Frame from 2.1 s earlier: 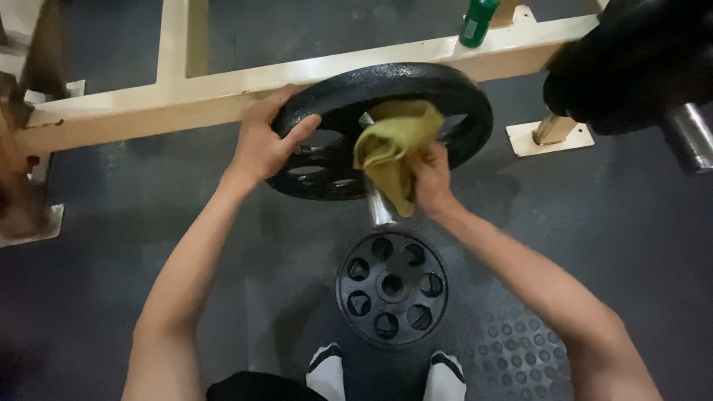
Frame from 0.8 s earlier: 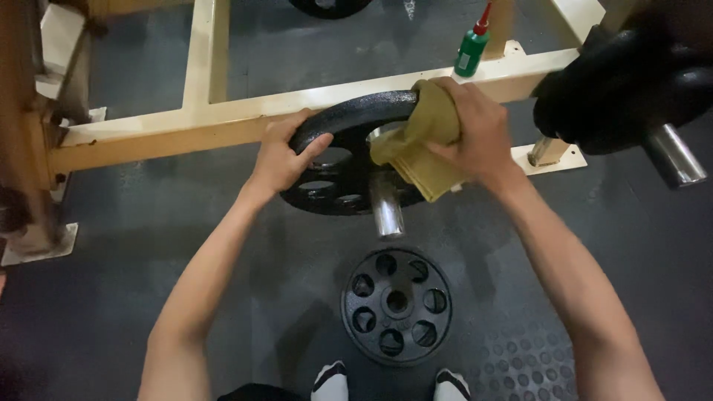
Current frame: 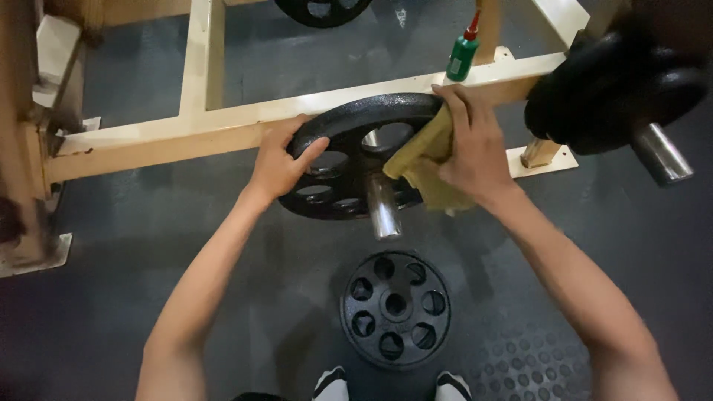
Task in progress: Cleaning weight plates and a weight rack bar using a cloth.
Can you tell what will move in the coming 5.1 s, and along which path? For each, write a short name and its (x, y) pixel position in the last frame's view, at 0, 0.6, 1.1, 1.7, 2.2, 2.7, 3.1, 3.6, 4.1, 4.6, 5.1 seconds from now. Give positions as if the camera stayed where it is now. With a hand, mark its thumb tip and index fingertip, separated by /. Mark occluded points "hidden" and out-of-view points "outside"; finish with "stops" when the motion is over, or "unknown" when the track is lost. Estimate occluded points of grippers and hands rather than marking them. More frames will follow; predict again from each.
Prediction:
yellow-green cloth: (430, 162) (430, 162) (429, 165) (426, 163) (431, 158) (434, 157) (444, 161) (447, 148) (421, 163) (400, 172) (393, 171)
right hand: (421, 162)/(438, 87) (421, 161)/(437, 92) (420, 162)/(436, 96) (418, 156)/(435, 96) (441, 137)/(437, 97) (446, 137)/(465, 80) (456, 144)/(481, 107) (466, 141)/(480, 107) (412, 187)/(406, 148) (379, 187)/(357, 164) (369, 182)/(370, 138)

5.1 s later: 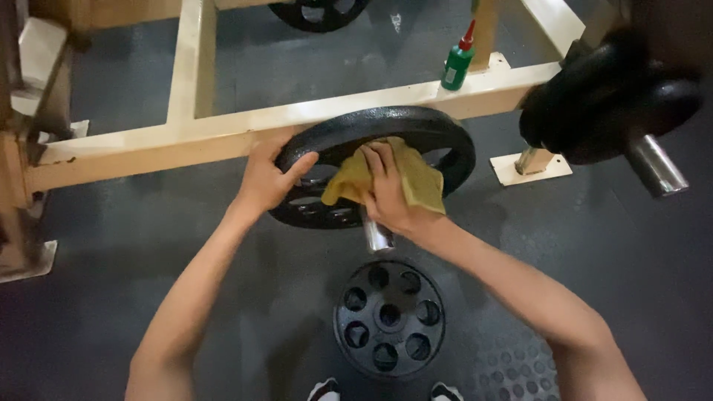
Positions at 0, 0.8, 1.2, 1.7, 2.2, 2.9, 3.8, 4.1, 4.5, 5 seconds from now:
yellow-green cloth: (388, 178) (377, 182) (453, 174) (409, 147) (409, 151) (410, 151) (405, 176) (407, 174) (389, 180) (461, 139)
left hand: (314, 155)/(304, 136) (307, 149)/(301, 135) (314, 151)/(306, 131) (307, 152)/(305, 134) (308, 154)/(301, 135) (310, 153)/(307, 135) (310, 150)/(304, 134) (312, 152)/(305, 129) (306, 146)/(301, 133) (301, 147)/(298, 139)
right hand: (364, 189)/(365, 145) (382, 168)/(371, 160) (492, 159)/(470, 150) (396, 164)/(419, 103) (397, 165)/(423, 111) (398, 166)/(421, 112) (380, 198)/(373, 152) (367, 185)/(361, 145) (394, 174)/(376, 158) (434, 171)/(478, 108)

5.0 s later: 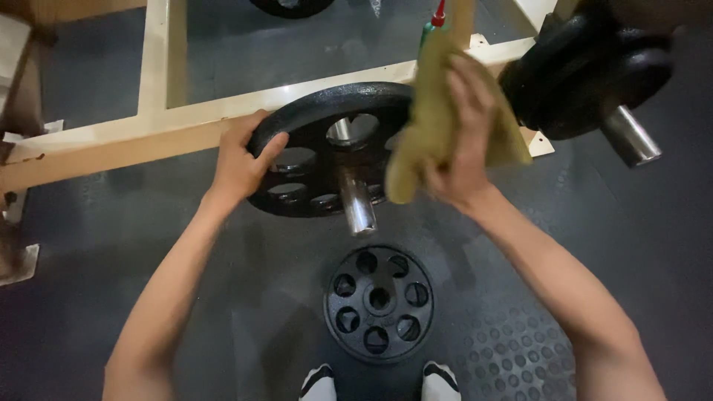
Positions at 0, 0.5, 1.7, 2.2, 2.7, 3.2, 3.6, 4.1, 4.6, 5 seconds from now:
yellow-green cloth: (446, 120) (387, 137) (388, 152) (364, 158) (376, 164) (403, 133) (382, 131) (395, 131) (397, 154) (378, 175)
right hand: (420, 156)/(461, 87) (374, 136)/(398, 74) (356, 174)/(356, 151) (371, 172)/(358, 145) (389, 166)/(369, 133) (400, 147)/(415, 86) (369, 137)/(389, 74) (398, 128)/(397, 82) (417, 132)/(420, 106) (375, 181)/(359, 161)

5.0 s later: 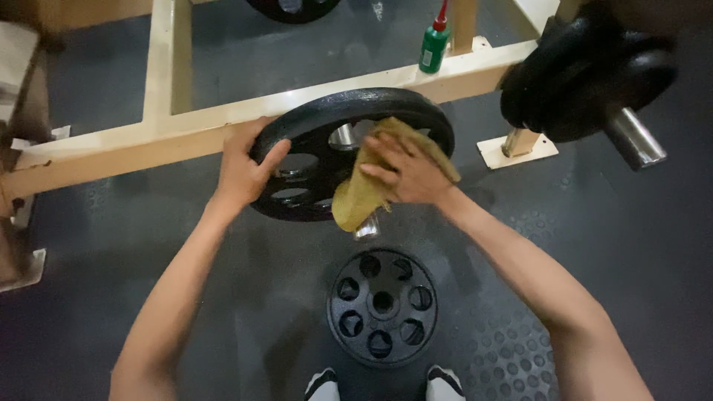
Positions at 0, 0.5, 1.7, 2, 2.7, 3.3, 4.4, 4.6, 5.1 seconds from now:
yellow-green cloth: (381, 173) (363, 178) (402, 182) (411, 183) (403, 120) (411, 137) (411, 194) (391, 194) (403, 191)
large black weight plate with holes: (352, 154) (365, 153) (363, 142) (360, 148) (339, 136) (344, 144) stops
left hand: (287, 143)/(281, 123) (292, 150)/(286, 150) (252, 169)/(277, 153) (241, 138)/(273, 128) (330, 128)/(311, 103) (348, 170)/(328, 122) (372, 203)/(363, 152) (354, 183)/(327, 152) (361, 182)/(345, 175)
right hand: (378, 179)/(363, 159) (357, 172)/(329, 155) (409, 183)/(392, 171) (429, 182)/(414, 166) (405, 118)/(410, 70) (443, 142)/(434, 110) (470, 144)/(480, 109) (456, 161)/(454, 140) (469, 164)/(465, 152)

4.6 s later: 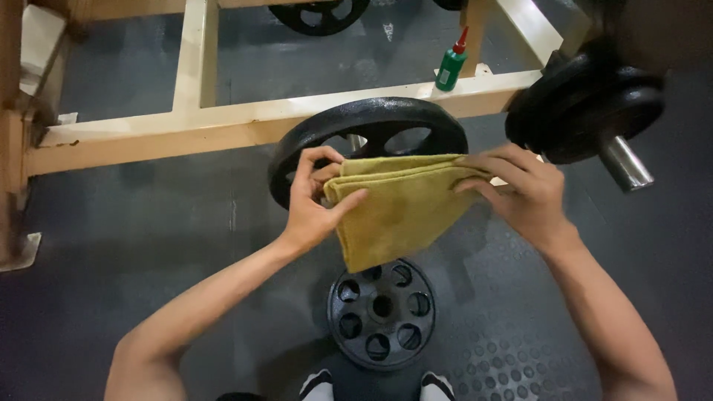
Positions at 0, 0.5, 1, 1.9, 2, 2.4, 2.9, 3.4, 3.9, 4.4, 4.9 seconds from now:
yellow-green cloth: (399, 206) (410, 205) (404, 206) (397, 219) (385, 234) (380, 252) (391, 236) (393, 257) (371, 266) (376, 259) (406, 250)
left hand: (363, 193)/(340, 160) (369, 193)/(354, 185) (372, 190)/(357, 153) (383, 210)/(385, 192) (384, 216)/(387, 191) (386, 224)/(387, 187) (388, 213)/(393, 199) (388, 227)/(387, 218) (395, 226)/(396, 227) (395, 231)/(394, 223) (355, 265)/(354, 253)
right hand: (463, 180)/(463, 160) (474, 183)/(472, 173) (464, 188)/(473, 173) (441, 203)/(443, 173) (416, 228)/(410, 191) (408, 225)/(403, 199) (427, 217)/(422, 204) (415, 221)/(412, 211) (411, 231)/(409, 224) (413, 229)/(411, 223) (463, 235)/(458, 226)

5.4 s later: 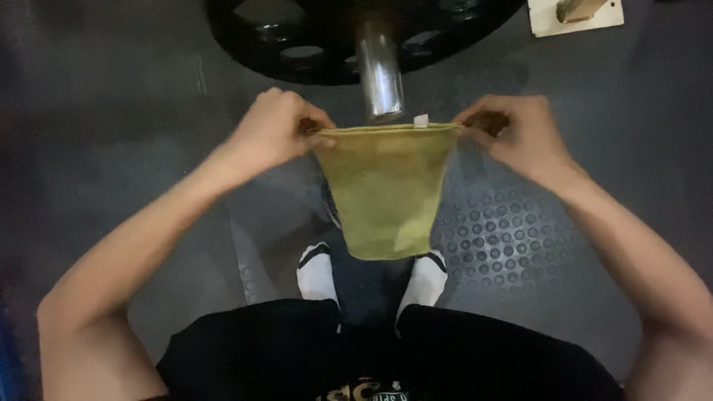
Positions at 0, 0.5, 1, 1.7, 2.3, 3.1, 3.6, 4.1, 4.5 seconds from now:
yellow-green cloth: (385, 189) (377, 178) (376, 188) (378, 198) (381, 202) (378, 203) (462, 57) outside outside
large black weight plate with holes: (365, 20) (365, 20) (365, 20) (365, 20) (365, 20) (365, 20) (365, 20) (390, 38) (397, 20)
left hand: (331, 141)/(333, 127) (329, 137)/(335, 129) (338, 217)/(342, 210) (341, 236)/(351, 229) (341, 236)/(356, 225) (356, 182)/(352, 160) (395, 56)/(407, 0) outside outside
right hand: (459, 135)/(456, 124) (441, 130)/(433, 119) (425, 225)/(410, 218) (429, 238)/(416, 231) (434, 245)/(419, 237) (390, 174)/(393, 150) (529, 39)/outside outside outside

